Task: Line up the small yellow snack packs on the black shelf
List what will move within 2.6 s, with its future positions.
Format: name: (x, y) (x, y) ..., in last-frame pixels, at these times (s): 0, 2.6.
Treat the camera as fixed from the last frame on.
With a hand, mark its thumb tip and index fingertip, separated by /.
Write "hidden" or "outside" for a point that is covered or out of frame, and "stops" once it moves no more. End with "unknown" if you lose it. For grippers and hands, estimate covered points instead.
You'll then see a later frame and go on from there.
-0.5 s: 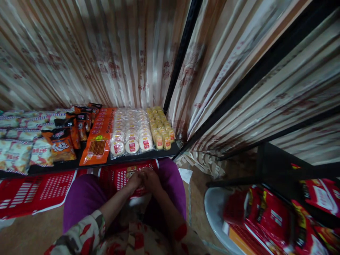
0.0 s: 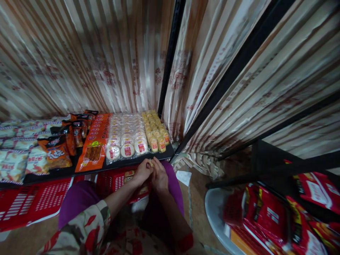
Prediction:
small yellow snack pack: (151, 164) (162, 144)
left hand: (152, 169)/(152, 167) (164, 152)/(165, 149)
right hand: (155, 169)/(150, 161) (164, 153)/(166, 144)

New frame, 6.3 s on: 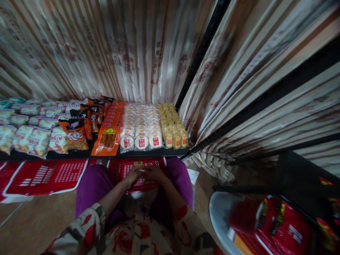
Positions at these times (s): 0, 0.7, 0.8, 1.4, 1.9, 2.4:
small yellow snack pack: (142, 170) (163, 160) (167, 156) (172, 145) (171, 144) (170, 141)
left hand: (145, 173)/(146, 167) (164, 167)/(160, 165) (167, 162)/(163, 161) (170, 152)/(170, 152) (170, 149)/(168, 147) (168, 146)/(167, 145)
right hand: (144, 172)/(143, 171) (164, 161)/(166, 151) (168, 158)/(173, 149) (175, 150)/(176, 146) (178, 146)/(185, 138) (174, 141)/(182, 134)

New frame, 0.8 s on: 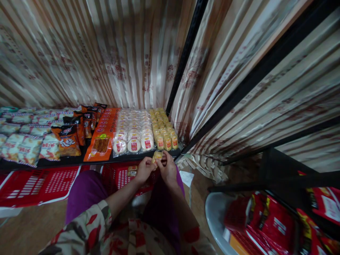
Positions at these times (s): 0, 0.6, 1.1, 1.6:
small yellow snack pack: (157, 157) (162, 147) (161, 146) (161, 143)
left hand: (158, 164)/(154, 163) (161, 153)/(161, 154) (161, 151)/(159, 149) (159, 149)/(158, 147)
right hand: (159, 159)/(163, 151) (165, 151)/(166, 147) (168, 147)/(174, 140) (164, 143)/(171, 136)

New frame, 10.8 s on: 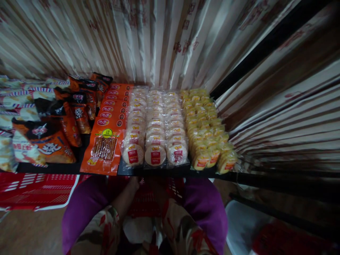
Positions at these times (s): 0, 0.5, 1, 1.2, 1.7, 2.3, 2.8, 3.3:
small yellow snack pack: hidden hidden hidden hidden (178, 184) (212, 169) (213, 163) (212, 160)

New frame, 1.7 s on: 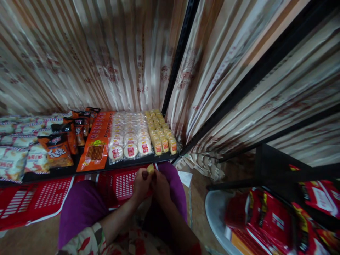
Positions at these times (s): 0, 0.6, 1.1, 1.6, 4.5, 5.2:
small yellow snack pack: (150, 169) (167, 152) (168, 149) stops
left hand: (151, 174)/(148, 174) (166, 157)/(165, 154) (166, 150)/(165, 148) (166, 152)/(165, 147) unknown
right hand: (152, 177)/(152, 172) (168, 161)/(170, 152) (169, 156)/(173, 148) (166, 159)/(169, 150) unknown

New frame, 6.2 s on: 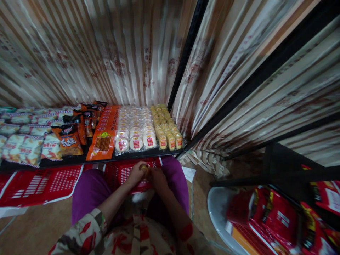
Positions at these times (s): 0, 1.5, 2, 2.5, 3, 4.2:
small yellow snack pack: (144, 168) (165, 144) (166, 145) (165, 144) stops
left hand: (144, 170)/(147, 164) (163, 147)/(163, 142) (163, 146)/(163, 140) (163, 148)/(163, 145) (163, 149)/(164, 149) (163, 148)/(164, 148)
right hand: (148, 175)/(148, 169) (165, 150)/(168, 145) (166, 152)/(168, 149) (166, 151)/(167, 148) (172, 148)/(176, 142) (169, 145)/(177, 138)

